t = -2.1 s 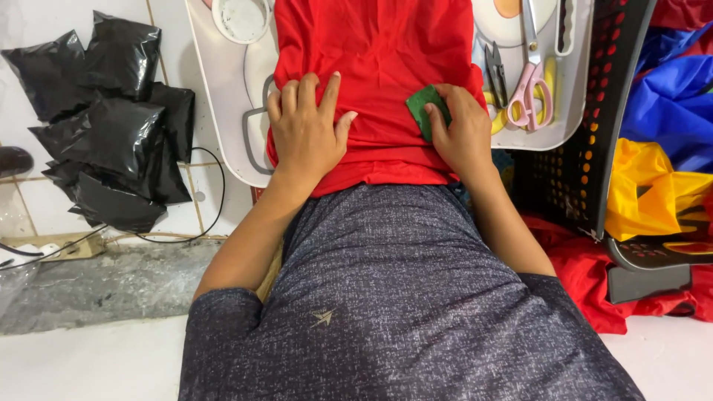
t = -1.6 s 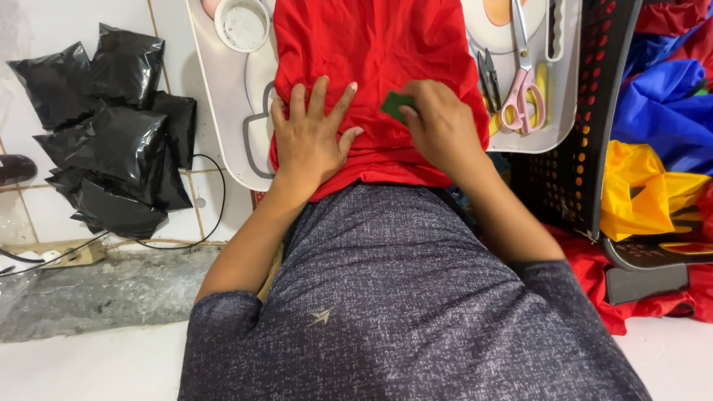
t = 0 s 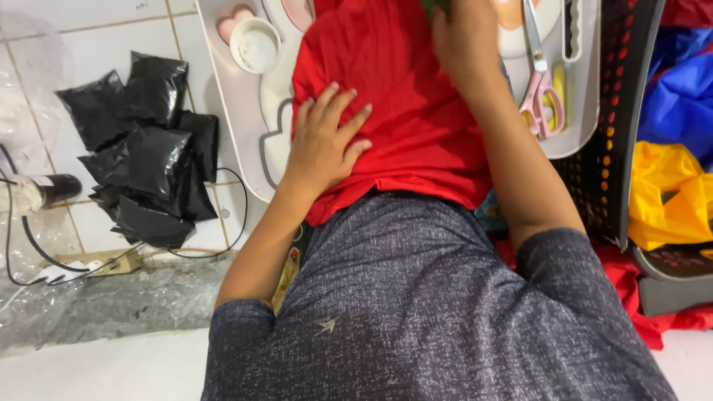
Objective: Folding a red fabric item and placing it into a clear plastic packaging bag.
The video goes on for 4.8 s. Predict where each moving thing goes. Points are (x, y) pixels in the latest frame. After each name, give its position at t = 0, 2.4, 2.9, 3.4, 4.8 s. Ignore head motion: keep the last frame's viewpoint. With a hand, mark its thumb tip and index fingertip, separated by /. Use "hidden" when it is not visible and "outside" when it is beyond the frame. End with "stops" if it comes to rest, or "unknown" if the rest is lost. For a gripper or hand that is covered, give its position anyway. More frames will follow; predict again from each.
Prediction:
red fabric cover with black trim: (390, 106) (404, 88) (404, 103) (401, 91) (391, 97)
small green pad: (432, 6) hidden hidden hidden outside
left hand: (368, 139)/(368, 107) (398, 146)/(407, 103) (393, 164)/(399, 123) (388, 151)/(388, 126) (374, 95)/(376, 60)

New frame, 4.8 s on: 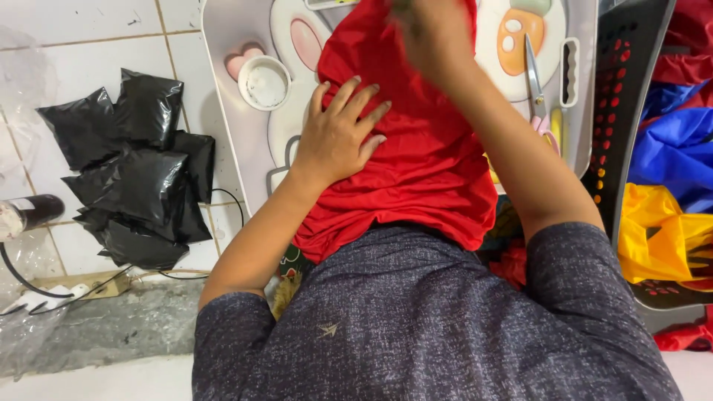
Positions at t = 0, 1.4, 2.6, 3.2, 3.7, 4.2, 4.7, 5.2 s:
red fabric cover with black trim: (401, 139) (386, 136) (396, 119) (399, 126) (401, 139) (410, 155) (386, 176) (370, 163)
small green pad: (399, 9) (425, 43) hidden (406, 41) hidden hidden hidden hidden
left hand: (383, 135)/(387, 103) (318, 13)/outside (363, 79)/(359, 51) (352, 72)/(352, 48) (316, 48)/(299, 25) (321, 121)/(310, 97) (241, 115)/(250, 94) (181, 124)/(146, 103)
right hand: (406, 13)/(395, 13) (425, 52)/(428, 41) outside/(388, 3) (434, 64)/(416, 61) unknown

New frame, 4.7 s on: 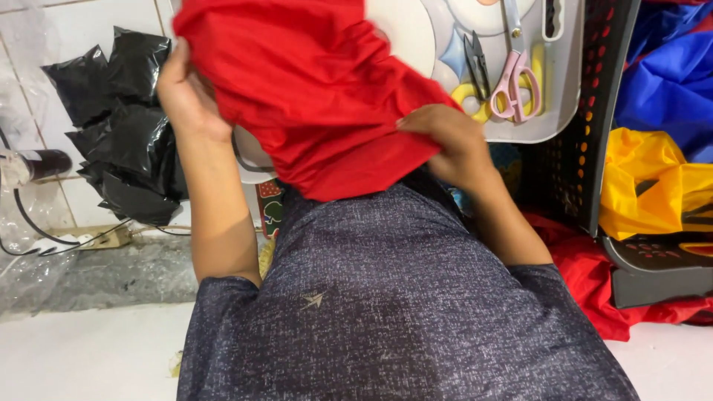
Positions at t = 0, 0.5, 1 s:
red fabric cover with black trim: (317, 95) (283, 67) (328, 72)
left hand: (183, 39)/(196, 20) (91, 24)/(55, 2) (179, 64)/(169, 39)
right hand: (417, 135)/(404, 128) (483, 80)/(495, 68) (436, 64)/(433, 59)

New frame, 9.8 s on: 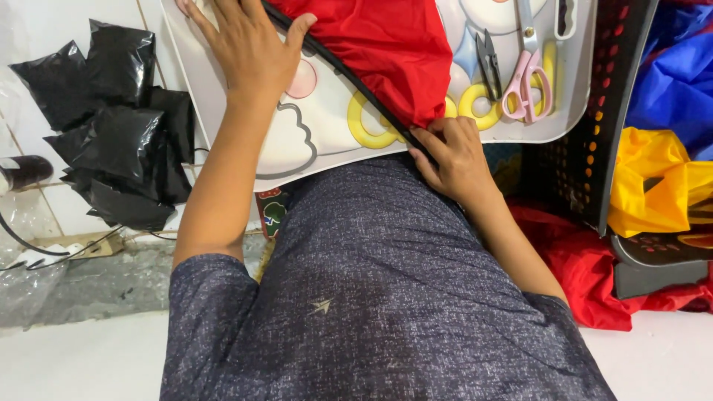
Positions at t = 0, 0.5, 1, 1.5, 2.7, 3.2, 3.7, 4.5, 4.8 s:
red fabric cover with black trim: (384, 47) (386, 47) (387, 42) (398, 57) (388, 41) (384, 27) (383, 35) (385, 22) (391, 25)
small green pad: hidden hidden hidden hidden hidden hidden hidden (399, 65) (447, 95)
left hand: (312, 17)/outside (353, 48)/outside (357, 52)/outside (357, 51)/outside (354, 48)/outside (326, 34)/outside (334, 33)/(320, 20) (325, 37)/(308, 23) (347, 55)/(323, 37)
right hand: (411, 148)/(414, 129) (416, 146)/(419, 129) outside (486, 11)/(503, 9) (364, 59)/(358, 9) unknown

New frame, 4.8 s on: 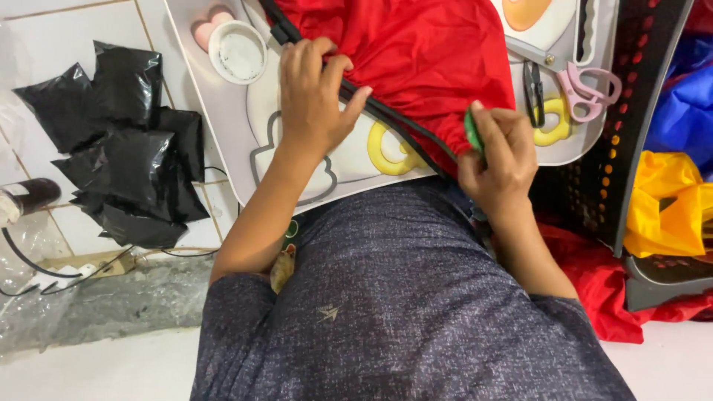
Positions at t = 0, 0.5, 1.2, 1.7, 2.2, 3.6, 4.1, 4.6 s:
red fabric cover with black trim: (418, 61) (429, 73) (415, 61) (403, 60) (401, 68) (375, 51) (377, 25) (380, 64)
small green pad: (474, 131) (402, 160) (410, 151) (380, 134) (387, 138) hidden hidden hidden
left hand: (369, 87)/(347, 71) (222, 23)/(201, 8) (189, 26)/(166, 15) (160, 13)/(130, 5) unknown
right hand: (484, 143)/(474, 107) (408, 156)/(395, 138) (405, 165)/(395, 143) (377, 139)/(361, 121) (378, 146)/(372, 116) unknown

